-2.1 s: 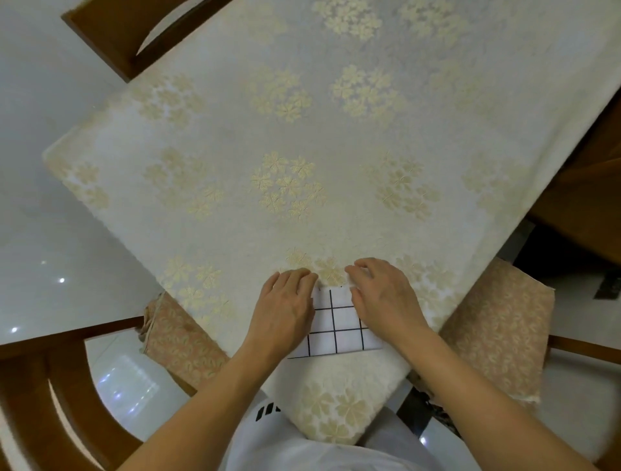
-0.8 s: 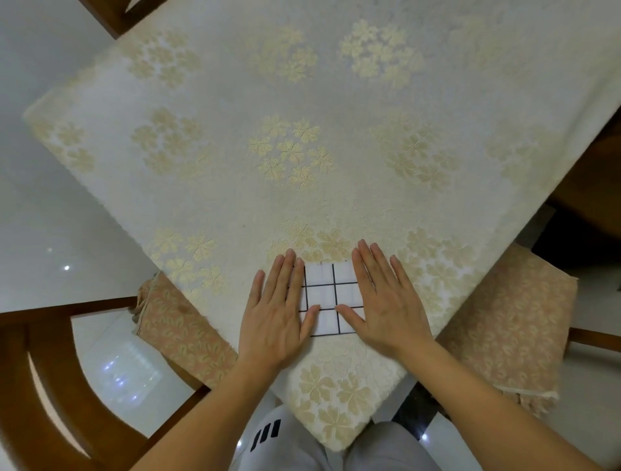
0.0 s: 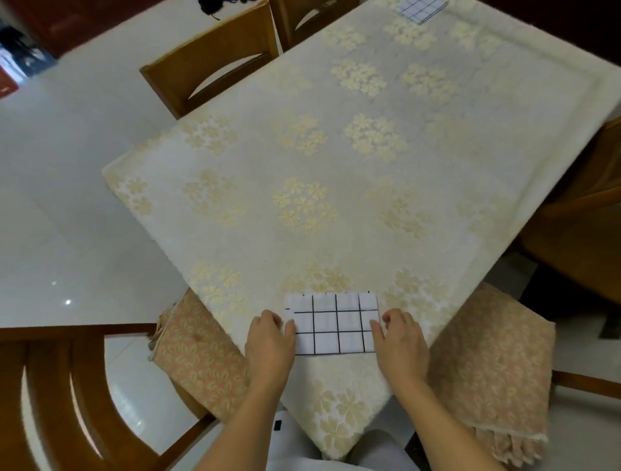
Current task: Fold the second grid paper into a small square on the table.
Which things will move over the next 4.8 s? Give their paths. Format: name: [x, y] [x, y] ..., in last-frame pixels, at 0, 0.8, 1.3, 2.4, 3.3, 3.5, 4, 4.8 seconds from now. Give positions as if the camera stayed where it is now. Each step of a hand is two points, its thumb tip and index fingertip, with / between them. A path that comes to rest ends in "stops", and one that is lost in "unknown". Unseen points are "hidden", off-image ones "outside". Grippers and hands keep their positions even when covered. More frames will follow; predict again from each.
folded white grid-patterned sheet: [332, 323] [334, 323] [331, 303] [297, 403] outside outside outside outside
left hand: [288, 320]/[281, 325] [294, 321]/[294, 329] [288, 291]/[288, 309] [228, 431]/[248, 434] outside outside outside outside
right hand: [374, 322]/[383, 326] [374, 316]/[375, 324] [371, 297]/[370, 294] [342, 346]/[345, 359] outside outside outside outside

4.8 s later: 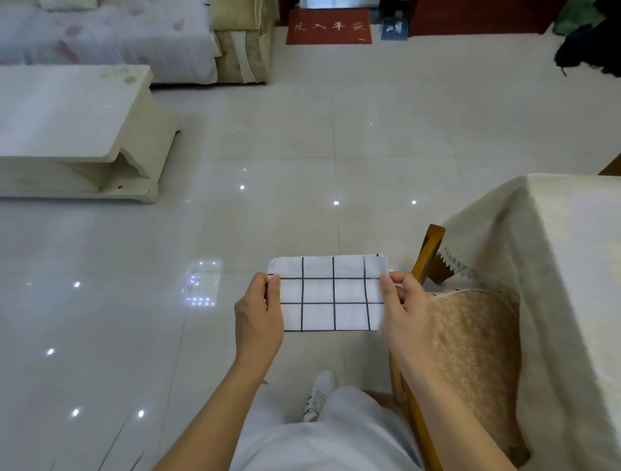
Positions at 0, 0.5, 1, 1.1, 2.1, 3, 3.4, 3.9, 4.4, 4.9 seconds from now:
folded white grid-patterned sheet: [329, 293] [323, 207] [315, 128] [320, 123] [452, 68] [534, 26] [570, 22] outside outside outside
left hand: [273, 278]/[275, 298] [282, 189]/[282, 205] [283, 108]/[282, 122] [290, 102]/[288, 116] [428, 47]/[424, 58] [518, 8]/[510, 18] [557, 5]/[547, 14] outside outside outside
right hand: [384, 276]/[376, 283] [370, 202]/[364, 209] [356, 133]/[351, 138] [361, 127]/[355, 131] [488, 78]/[481, 82] [569, 34]/[560, 37] [600, 33]/[593, 35] outside outside outside

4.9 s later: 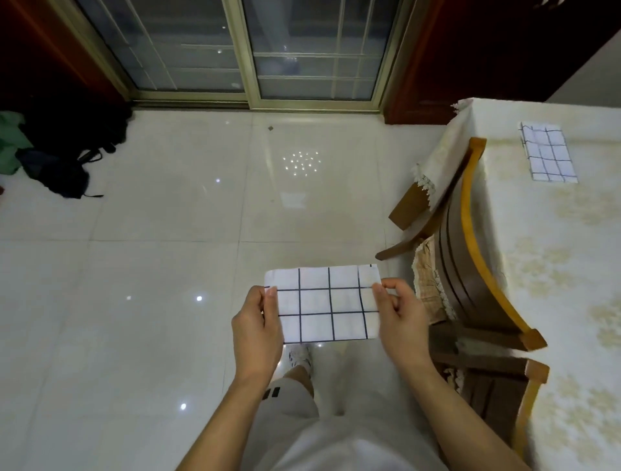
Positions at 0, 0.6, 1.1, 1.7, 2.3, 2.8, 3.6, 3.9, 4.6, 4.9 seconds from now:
folded white grid-patterned sheet: [324, 303] [313, 178] [375, 98] [461, 76] [544, 87] [575, 115] [566, 147] [578, 136] [565, 146] [560, 142]
left hand: [269, 290]/[275, 314] [270, 162]/[270, 181] [342, 76]/[343, 89] [437, 49]/[431, 64] [533, 65]/[522, 69] [566, 96]/[562, 91] [562, 117]/[560, 115] [558, 112]/[561, 117] [526, 134]/[546, 133] [520, 132]/[537, 131]
right hand: [377, 288]/[372, 294] [363, 172]/[359, 179] [418, 105]/[413, 106] [504, 90]/[498, 92] [582, 107]/[572, 112] [603, 138]/[593, 142] [591, 180]/[583, 189] [585, 179]/[588, 182] [533, 155]/[558, 170] [533, 150]/[556, 166]

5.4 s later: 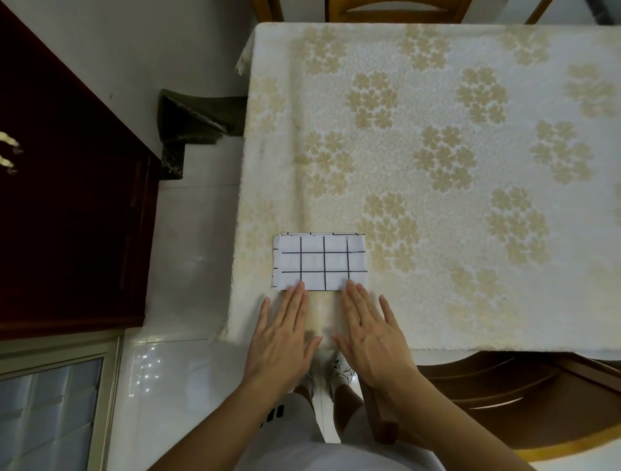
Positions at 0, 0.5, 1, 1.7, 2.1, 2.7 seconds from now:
folded white grid-patterned sheet: [320, 262] [320, 262] [318, 249] [321, 257] stops
left hand: [319, 334]/[301, 295] [320, 325]/[299, 291] [319, 312]/[299, 272] [313, 317]/[291, 282] [316, 321]/[295, 284] [311, 317]/[290, 281]
right hand: [336, 330]/[350, 294] [331, 323]/[350, 288] [329, 307]/[348, 272] [334, 316]/[352, 283] [336, 320]/[353, 286] [340, 320]/[353, 285]

